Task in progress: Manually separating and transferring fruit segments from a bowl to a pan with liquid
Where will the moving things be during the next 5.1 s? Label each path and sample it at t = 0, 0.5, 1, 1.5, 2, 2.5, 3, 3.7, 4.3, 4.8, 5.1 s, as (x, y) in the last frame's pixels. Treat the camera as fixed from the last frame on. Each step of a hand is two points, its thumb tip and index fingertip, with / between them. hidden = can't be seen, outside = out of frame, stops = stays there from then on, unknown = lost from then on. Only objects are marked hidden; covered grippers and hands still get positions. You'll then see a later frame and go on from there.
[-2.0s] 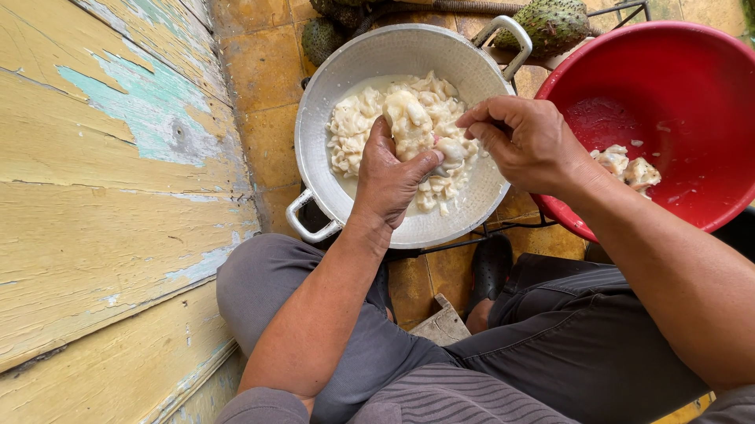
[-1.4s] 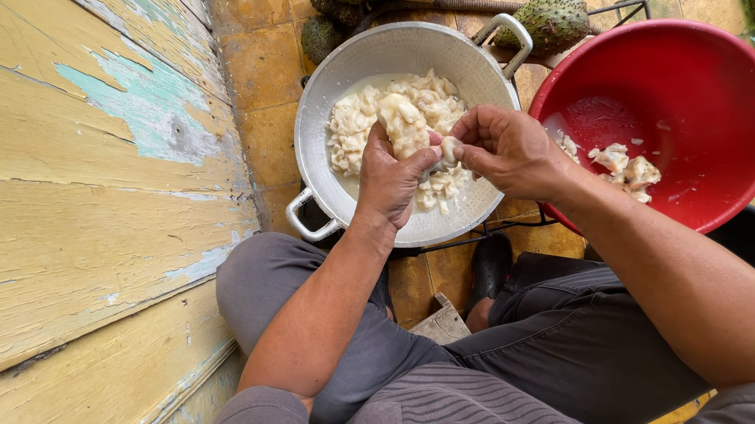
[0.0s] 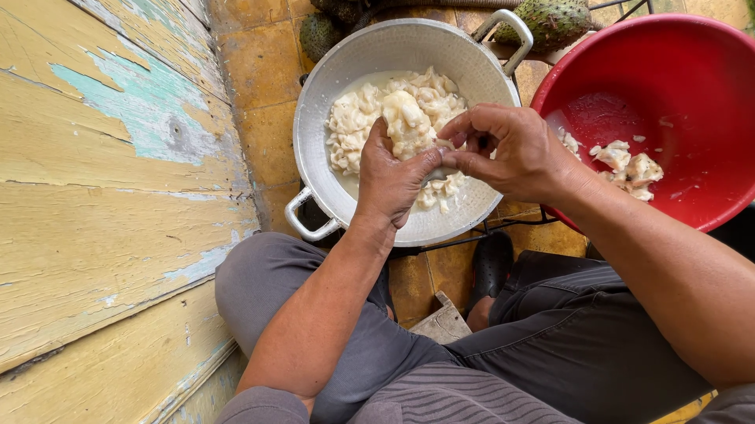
white soursop pulp chunk: (407, 121) (406, 124) (401, 121) (405, 124) (404, 122) (400, 122) (398, 123) (401, 124) (410, 115) (443, 132) (435, 132)
left hand: (443, 152)/(409, 121) (436, 163)/(415, 123) (438, 151)/(406, 119) (445, 146)/(410, 124) (445, 149)/(409, 121) (416, 125)/(396, 113) (391, 112)/(388, 107) (392, 111)/(392, 102) (395, 119)/(399, 100) (423, 133)/(417, 109) (407, 118)/(429, 116)
right hand: (450, 157)/(454, 141) (472, 136)/(471, 126) (444, 147)/(452, 145) (452, 153)/(452, 150) (459, 150)/(455, 143) (467, 138)/(471, 133) (469, 136)/(474, 135) (462, 133)/(466, 139) (440, 149)/(451, 121) (447, 134)/(451, 133) (452, 110)/(447, 131)

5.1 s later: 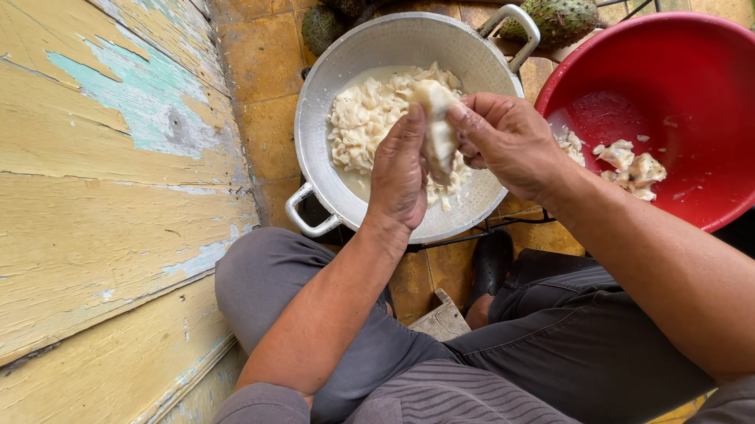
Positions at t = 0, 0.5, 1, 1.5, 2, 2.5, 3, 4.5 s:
white soursop pulp chunk: (438, 127) (380, 102) (401, 111) (400, 110) (406, 111) (405, 112) (397, 111) (389, 109)
left hand: (409, 112)/(431, 111) (358, 99)/(366, 83) (388, 111)/(378, 105) (381, 108)/(377, 108) (387, 109)/(381, 107) (384, 106)/(379, 104) (388, 111)/(378, 108) (386, 112)/(374, 110)
right hand: (455, 104)/(450, 127) (458, 136)/(454, 120) (444, 136)/(451, 123) (456, 126)/(453, 118) (456, 128)/(460, 113) (453, 119)/(454, 104) (470, 120)/(468, 116) (461, 110)/(460, 106)

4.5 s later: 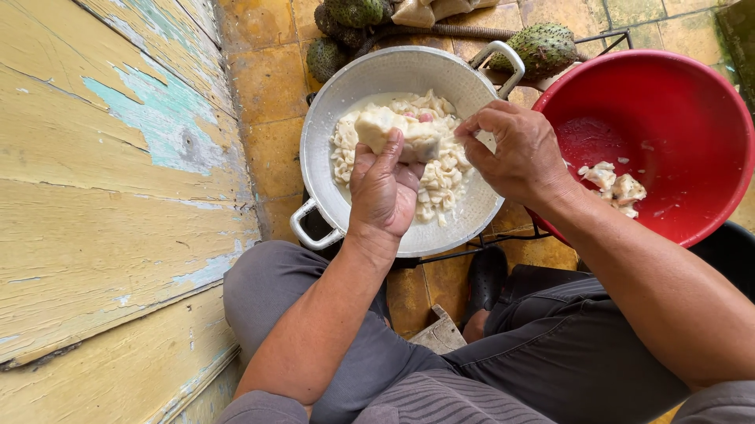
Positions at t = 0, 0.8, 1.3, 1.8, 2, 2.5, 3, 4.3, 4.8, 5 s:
white soursop pulp chunk: (396, 132) (398, 134) (402, 135) (392, 132) (392, 134) (398, 139) (393, 141) (354, 129) (350, 128) (347, 129)
left hand: (394, 134)/(382, 132) (396, 138)/(385, 132) (403, 138)/(388, 126) (413, 143)/(386, 128) (411, 142)/(386, 130) (426, 153)/(394, 134) (421, 144)/(391, 129) (374, 121)/(348, 119) (368, 118)/(343, 118) (367, 116)/(343, 117)
right hand: (464, 134)/(463, 131) (460, 139)/(462, 142) (446, 152)/(450, 143) (452, 155)/(449, 151) (456, 147)/(455, 139) (432, 157)/(442, 154) (441, 150)/(444, 156) (435, 155)/(432, 154) (437, 180)/(440, 176) (447, 170)/(449, 171)

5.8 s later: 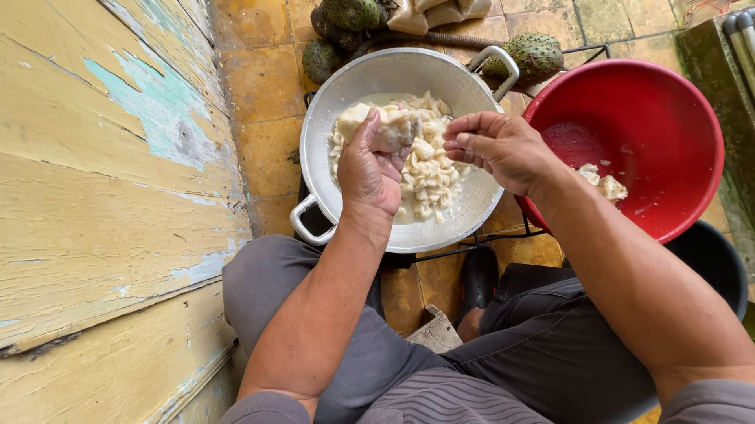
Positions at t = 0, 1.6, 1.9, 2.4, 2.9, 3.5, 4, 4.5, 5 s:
white soursop pulp chunk: (380, 126) (410, 148) (411, 149) (409, 150) (408, 152) (399, 144) (399, 144) (393, 144) (406, 146)
left hand: (371, 115)/(366, 114) (395, 137)/(407, 135) (396, 134)/(399, 131) (397, 134)/(399, 129) (394, 138)/(396, 135) (379, 129)/(382, 125) (378, 133)/(380, 128) (377, 130)/(380, 125) (391, 133)/(393, 126)

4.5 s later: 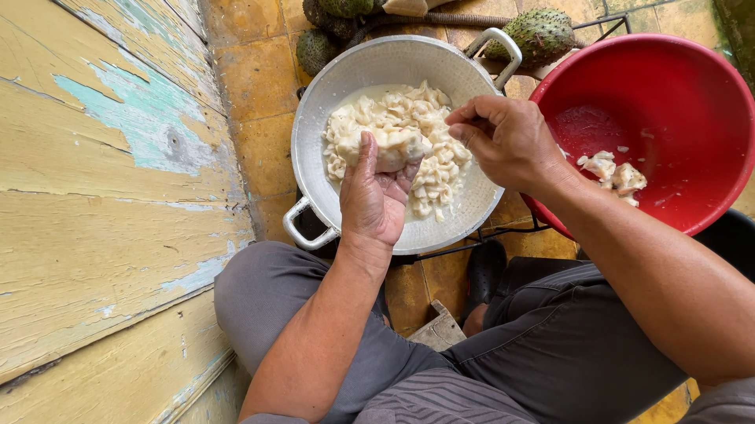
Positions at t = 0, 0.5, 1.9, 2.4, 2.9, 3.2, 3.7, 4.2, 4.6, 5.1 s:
white soursop pulp chunk: (382, 147) (396, 150) (406, 153) (404, 156) (404, 158) (404, 158) (400, 158) (393, 153) (384, 153) (408, 158)
left hand: (363, 134)/(368, 127) (378, 138)/(381, 129) (393, 148)/(394, 137) (400, 149)/(399, 137) (404, 152)/(397, 137) (401, 152)/(396, 138) (389, 147)/(393, 138) (377, 141)/(383, 134) (365, 134)/(372, 130) (404, 149)/(406, 143)
right hand: (459, 130)/(457, 128) (436, 152)/(440, 156) (434, 158)/(441, 153) (438, 158)/(444, 155) (433, 162)/(443, 160) (440, 159)/(446, 166) (435, 165)/(439, 159) (462, 154)/(452, 157) (459, 156)/(457, 158) (443, 158)/(443, 144)

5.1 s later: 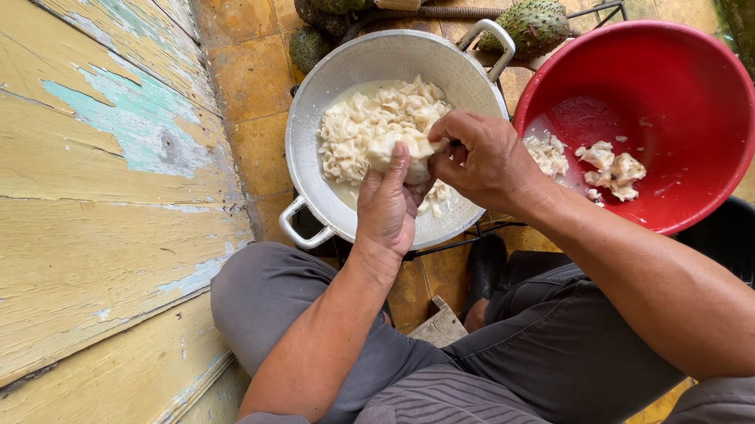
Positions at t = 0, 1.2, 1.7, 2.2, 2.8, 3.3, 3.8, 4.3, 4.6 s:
left hand: (396, 146)/(399, 139) (388, 145)/(397, 142) (379, 141)/(382, 137) (394, 150)/(395, 151) (393, 144)/(396, 144) (385, 142)/(387, 141) (392, 142)/(398, 143) (400, 143)/(407, 148) (406, 153)/(402, 148)
right hand: (435, 153)/(435, 139) (440, 142)/(445, 153) (453, 138)/(451, 151) (435, 164)/(432, 149) (456, 148)/(452, 144) (447, 143)/(457, 145) (456, 146)/(459, 146) (436, 159)/(443, 158) (441, 154)/(450, 161)

